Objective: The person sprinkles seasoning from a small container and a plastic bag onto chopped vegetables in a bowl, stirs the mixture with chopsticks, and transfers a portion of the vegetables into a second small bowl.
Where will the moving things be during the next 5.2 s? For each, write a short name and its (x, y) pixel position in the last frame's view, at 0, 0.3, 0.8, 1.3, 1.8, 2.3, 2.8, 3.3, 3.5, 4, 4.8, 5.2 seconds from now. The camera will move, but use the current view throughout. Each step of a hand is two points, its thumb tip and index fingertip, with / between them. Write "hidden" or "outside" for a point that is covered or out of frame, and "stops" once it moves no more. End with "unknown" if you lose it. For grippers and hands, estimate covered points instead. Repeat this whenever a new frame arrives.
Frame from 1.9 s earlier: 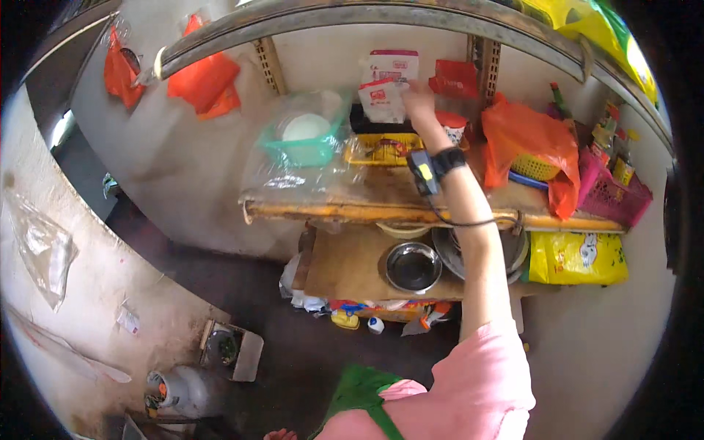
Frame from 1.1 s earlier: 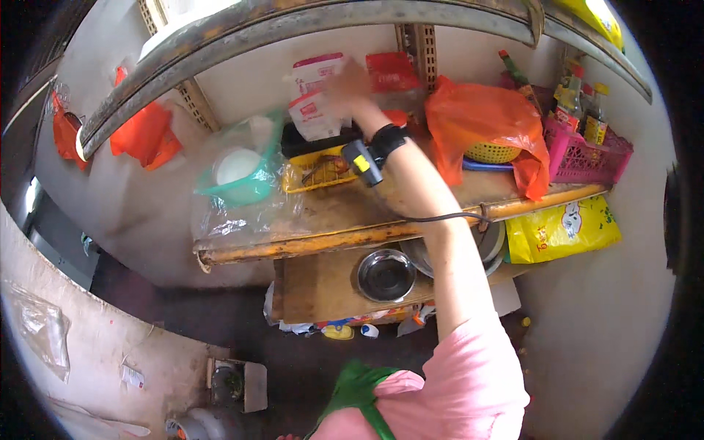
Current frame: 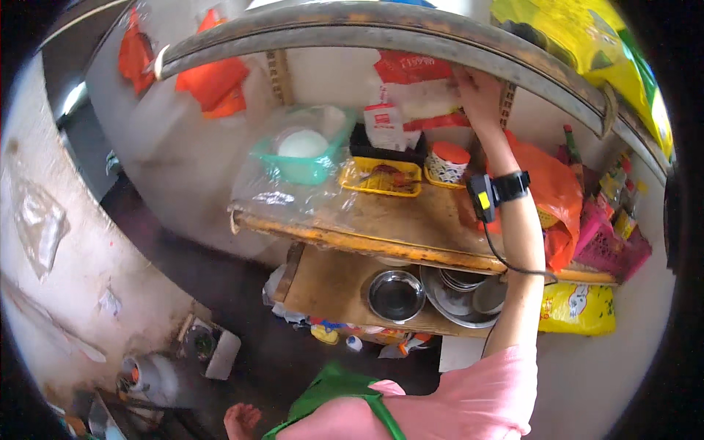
red and clear sugar bag: (422, 88) (251, 228) (227, 292) (233, 282) (158, 364) (145, 366) (139, 390) (139, 372) (151, 366) (169, 367) (135, 389) (136, 366)
left hand: (237, 409)/(239, 405) (245, 388)/(238, 373) (268, 327)/(246, 316) (307, 290)/(274, 298) (208, 394)/(180, 398) (206, 382)/(178, 391) (206, 406)/(178, 405) (201, 399)/(181, 405) (210, 385)/(189, 394) (222, 378)/(199, 389) (192, 414)/(184, 420) (196, 385)/(186, 394)
right hand: (456, 66)/(458, 61) (295, 181)/(292, 193) (266, 223)/(241, 220) (292, 234)/(269, 248) (178, 273)/(163, 280) (152, 271)/(139, 279) (141, 301)/(129, 310) (147, 281)/(136, 289) (160, 274)/(146, 278) (171, 274)/(159, 286) (131, 318)/(125, 325) (143, 288)/(135, 298)

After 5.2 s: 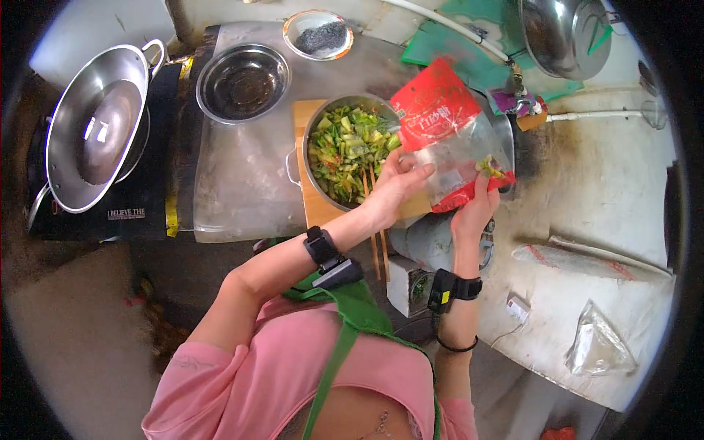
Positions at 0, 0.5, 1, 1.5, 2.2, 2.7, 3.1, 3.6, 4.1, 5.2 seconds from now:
red and clear sugar bag: (450, 134) (444, 165) (435, 186) (412, 163) (416, 165) (420, 174) (424, 172) (417, 172) (420, 179) (480, 329)
left hand: (428, 167)/(416, 146) (426, 200)/(421, 172) (412, 218)/(410, 193) (399, 199)/(396, 176) (394, 196)/(391, 174) (399, 202)/(396, 180) (403, 205)/(398, 181) (403, 199)/(398, 176) (402, 204)/(401, 183) (469, 330)/(496, 311)
right hand: (484, 173)/(481, 161) (480, 212)/(477, 200) (469, 229)/(469, 217) (461, 205)/(457, 192) (459, 199)/(451, 190) (462, 211)/(454, 201) (462, 213)/(454, 200) (459, 207)/(454, 197) (451, 214)/(446, 202) (470, 349)/(477, 335)

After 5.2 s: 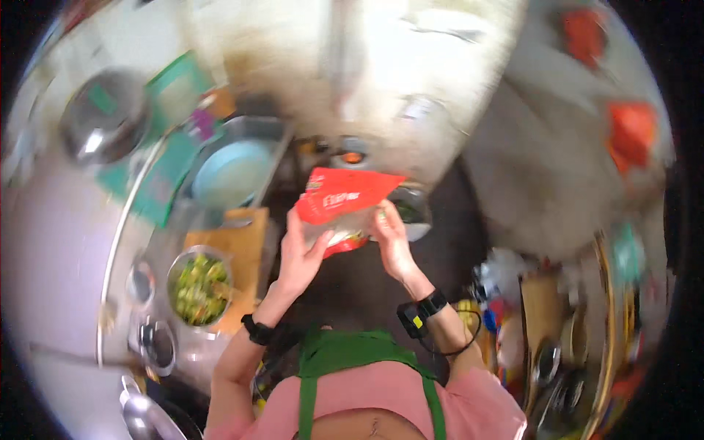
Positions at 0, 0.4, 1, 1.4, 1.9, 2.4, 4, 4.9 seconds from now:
red and clear sugar bag: (343, 209) (500, 249) hidden hidden hidden hidden hidden hidden
pair of wooden chopsticks: (220, 293) (220, 293) (220, 293) (220, 293) (220, 293) (220, 293) (202, 255) (192, 256)
left hand: (329, 231)/(308, 201) (493, 265)/(482, 224) (536, 301)/(535, 290) (491, 302)/(484, 290) (416, 320)/(410, 314) (295, 344)/(303, 347) (223, 316)/(209, 320) (221, 315)/(210, 316)
right hand: (379, 213)/(369, 201) (518, 258)/(512, 255) unknown

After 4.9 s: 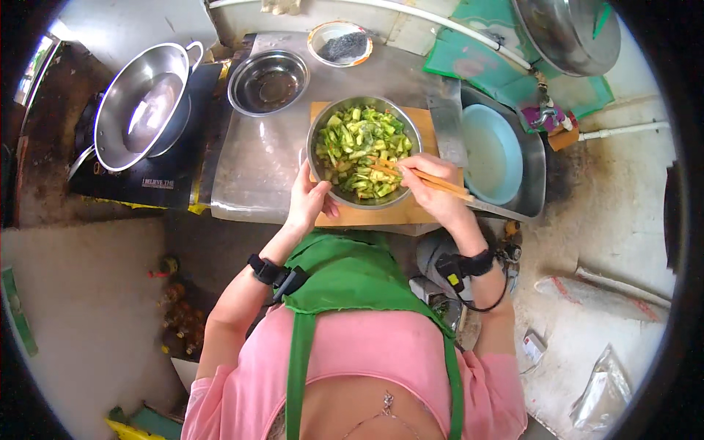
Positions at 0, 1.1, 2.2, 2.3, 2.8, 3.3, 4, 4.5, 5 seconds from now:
pair of wooden chopsticks: (422, 179) (418, 178) (407, 196) (391, 196) (378, 153) (434, 185) (393, 167) (393, 191) (361, 166)
left hand: (327, 182)/(321, 159) (327, 175)/(321, 159) (326, 173)/(324, 161) (324, 163)/(320, 152) (330, 177)/(327, 162) (325, 160)/(317, 159) (330, 181)/(333, 171) (321, 163)/(315, 146) (326, 176)/(331, 170)
right hand: (402, 172)/(402, 172) (397, 173)/(395, 173) (391, 187)/(391, 187) (375, 189)/(376, 187) (369, 144)/(368, 149) (414, 178)/(412, 174) (379, 159)/(379, 161) (380, 183)/(380, 182) (349, 149)/(354, 152)

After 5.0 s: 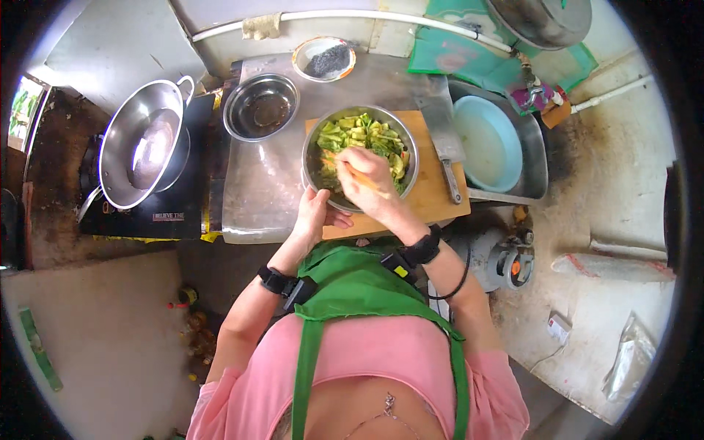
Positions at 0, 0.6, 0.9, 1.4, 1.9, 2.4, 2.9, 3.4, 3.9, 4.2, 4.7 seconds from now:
pair of wooden chopsticks: (359, 177) (346, 199) (352, 202) (376, 198) (372, 224) (371, 214) (355, 178) (364, 212) (350, 190) (409, 201) (415, 197)
left hand: (328, 191)/(332, 185) (315, 184)/(323, 183) (318, 185)/(326, 186) (316, 187)/(324, 182) (305, 170)/(311, 171) (323, 192)/(322, 177) (320, 182)/(320, 177) (332, 196)/(334, 183) (318, 167)/(322, 175) (325, 181)/(326, 174) (332, 188)/(332, 180)
right hand: (345, 163)/(349, 165) (336, 192)/(336, 186) (340, 190)/(343, 184) (357, 190)/(360, 186) (357, 211)/(359, 209) (361, 204)/(362, 203) (347, 168)/(350, 167) (360, 202)/(360, 202) (346, 185)/(347, 182) (390, 187)/(390, 185) (395, 187)/(393, 184)

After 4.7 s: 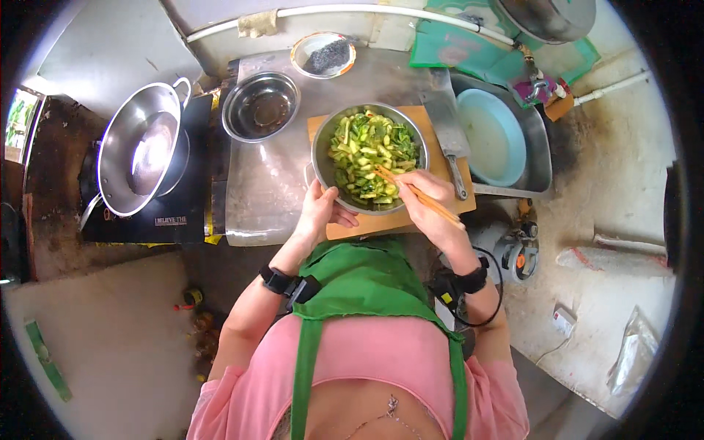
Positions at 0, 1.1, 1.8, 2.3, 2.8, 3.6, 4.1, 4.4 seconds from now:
pair of wooden chopsticks: (419, 196) (433, 207) (451, 120) (430, 153) (426, 140) (461, 144) (439, 133) (434, 175)
right hand: (398, 186)/(397, 183) (418, 200)/(417, 197) (437, 115)/(435, 115) (410, 151)/(407, 151) (403, 143)/(403, 146) (447, 142)/(446, 143) (429, 131)/(428, 134) (424, 162)/(422, 163)

